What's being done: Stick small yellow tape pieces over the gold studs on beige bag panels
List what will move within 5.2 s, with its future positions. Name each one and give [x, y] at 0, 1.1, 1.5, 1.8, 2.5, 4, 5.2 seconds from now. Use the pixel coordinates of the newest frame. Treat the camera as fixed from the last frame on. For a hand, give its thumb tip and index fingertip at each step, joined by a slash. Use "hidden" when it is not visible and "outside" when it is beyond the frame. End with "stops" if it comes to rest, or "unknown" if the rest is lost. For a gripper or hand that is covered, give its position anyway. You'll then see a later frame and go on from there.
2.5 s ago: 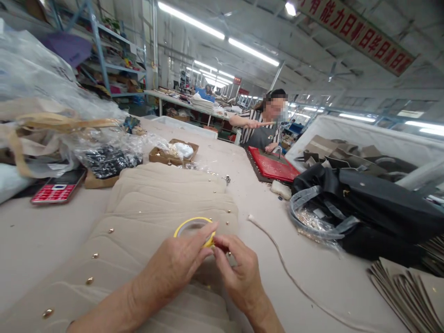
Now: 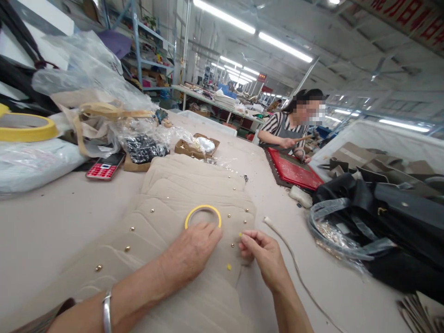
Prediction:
small yellow tape piece: [241, 235] [232, 249] [231, 252] stops
left hand: [208, 244]/[215, 247] [208, 242]/[215, 246] [210, 243]/[217, 246] [215, 239]/[230, 229] [215, 239]/[216, 247] [212, 247]/[214, 250] [212, 245]/[215, 252]
right hand: [241, 236]/[240, 237] [236, 250]/[236, 256] [232, 249]/[229, 258] [236, 242]/[230, 236] [229, 240]/[222, 243] [230, 221]/[227, 226] [249, 231]/[254, 230]

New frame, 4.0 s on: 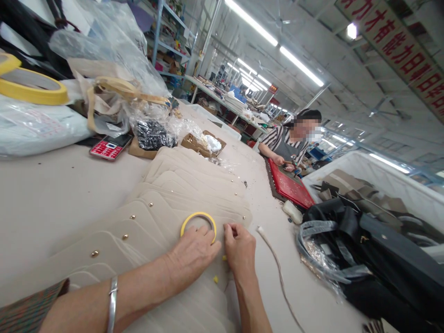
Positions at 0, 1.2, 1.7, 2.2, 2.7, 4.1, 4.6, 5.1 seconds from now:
yellow tape roll: [198, 230] [202, 229] [213, 232] [216, 240] [215, 242] [209, 241] [209, 241] [214, 239]
left hand: [207, 249]/[209, 253] [208, 247]/[210, 255] [221, 253]/[232, 248] [219, 261]/[235, 248] [222, 258]/[223, 269] [214, 263]/[216, 268] [212, 264]/[216, 270] [224, 261]/[239, 248]
right hand: [229, 226]/[225, 230] [245, 239]/[248, 239] [254, 238]/[250, 234] [235, 265]/[226, 266] [235, 263]/[231, 271] [239, 264]/[240, 272] [233, 267]/[229, 274] [235, 264]/[229, 254]

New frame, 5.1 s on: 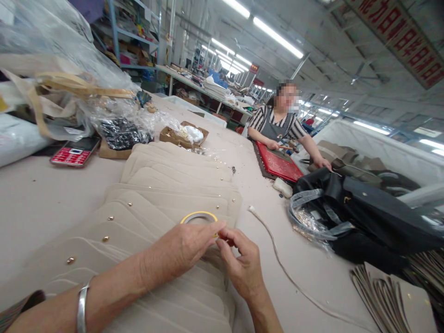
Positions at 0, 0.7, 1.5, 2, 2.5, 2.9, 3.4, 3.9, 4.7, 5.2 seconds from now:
yellow tape roll: [199, 225] [202, 226] [191, 221] [185, 209] [185, 209] [184, 213] [195, 216] [195, 220] stops
left hand: [212, 242]/[225, 228] [210, 240]/[211, 250] [200, 237]/[204, 242] [196, 221]/[200, 224] [194, 221]/[201, 223] [195, 226]/[200, 231] [203, 233]/[212, 234] [205, 238]/[216, 226] [201, 238]/[203, 243] [201, 238]/[203, 244]
right hand: [222, 243]/[215, 235] [227, 228]/[226, 236] [227, 225]/[231, 225] [227, 225]/[223, 228] [233, 227]/[232, 226] [230, 235]/[231, 242] [229, 226]/[224, 226] [219, 240]/[210, 242] [223, 233]/[222, 238] [217, 232]/[215, 233]

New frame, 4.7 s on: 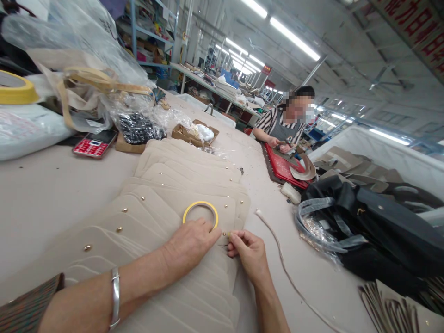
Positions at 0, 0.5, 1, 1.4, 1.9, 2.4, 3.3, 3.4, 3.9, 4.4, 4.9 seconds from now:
yellow tape roll: [201, 218] [201, 218] [199, 219] [204, 215] [203, 219] [202, 219] [199, 221] [199, 220] [194, 210] [197, 202] [201, 205]
small yellow tape piece: hidden hidden hidden hidden hidden hidden hidden [223, 220] [222, 220] [222, 242] [222, 242]
left hand: [208, 237]/[209, 242] [208, 237]/[210, 243] [205, 236]/[210, 242] [206, 235]/[211, 243] [213, 238]/[222, 230] [209, 236]/[210, 245] [207, 239]/[210, 243] [208, 238]/[209, 243] [204, 224]/[209, 229] [206, 215]/[210, 217] [208, 220]/[219, 218]
right hand: [230, 234]/[229, 239] [225, 233]/[222, 233] [226, 236]/[222, 239] [224, 245]/[220, 251] [225, 239]/[216, 239] [226, 230]/[223, 236] [226, 219]/[229, 217] [228, 222]/[226, 224] [230, 221]/[226, 224] [236, 225]/[235, 224] [237, 221]/[233, 217]

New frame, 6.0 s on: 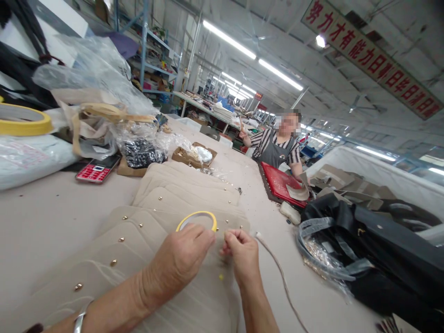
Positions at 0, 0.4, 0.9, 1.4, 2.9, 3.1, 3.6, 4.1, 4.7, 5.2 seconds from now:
yellow tape roll: [196, 227] [193, 234] [193, 240] [195, 234] [193, 239] [194, 240] [194, 239] [182, 214] [195, 236] [190, 246]
left hand: [208, 242]/[208, 251] [202, 252]/[205, 258] [203, 257]/[205, 262] [204, 250]/[215, 248] [204, 259]/[204, 264] [203, 258]/[204, 264] [203, 260]/[204, 266] [195, 225]/[198, 227] [203, 254]/[205, 262] [192, 267]/[198, 276]
right hand: [225, 233]/[224, 238] [218, 228]/[216, 233] [222, 230]/[219, 233] [219, 229]/[216, 231] [216, 259]/[214, 267] [215, 259]/[213, 270] [221, 265]/[217, 273] [221, 257]/[215, 260] [234, 250]/[232, 249] [234, 250]/[232, 249]

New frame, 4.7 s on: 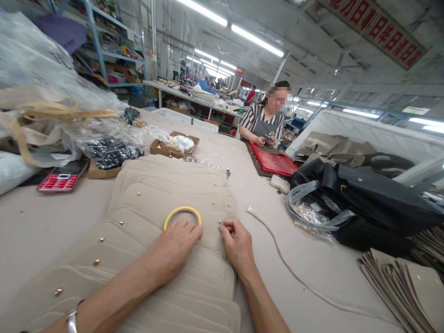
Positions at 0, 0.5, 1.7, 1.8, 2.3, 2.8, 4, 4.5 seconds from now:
yellow tape roll: [182, 223] [177, 233] [185, 227] [190, 231] [185, 233] stops
left hand: [193, 237]/[196, 244] [182, 251]/[190, 257] [198, 241]/[199, 251] [201, 244]/[205, 254] [196, 253]/[200, 257] [191, 251]/[198, 256] [200, 248]/[201, 255] [195, 247]/[200, 251]
right hand: [224, 227]/[222, 227] [224, 227]/[222, 227] [210, 238]/[207, 243] [213, 234]/[213, 241] [217, 257]/[218, 266] [222, 257]/[223, 263] [215, 250]/[209, 253] [219, 228]/[220, 234]

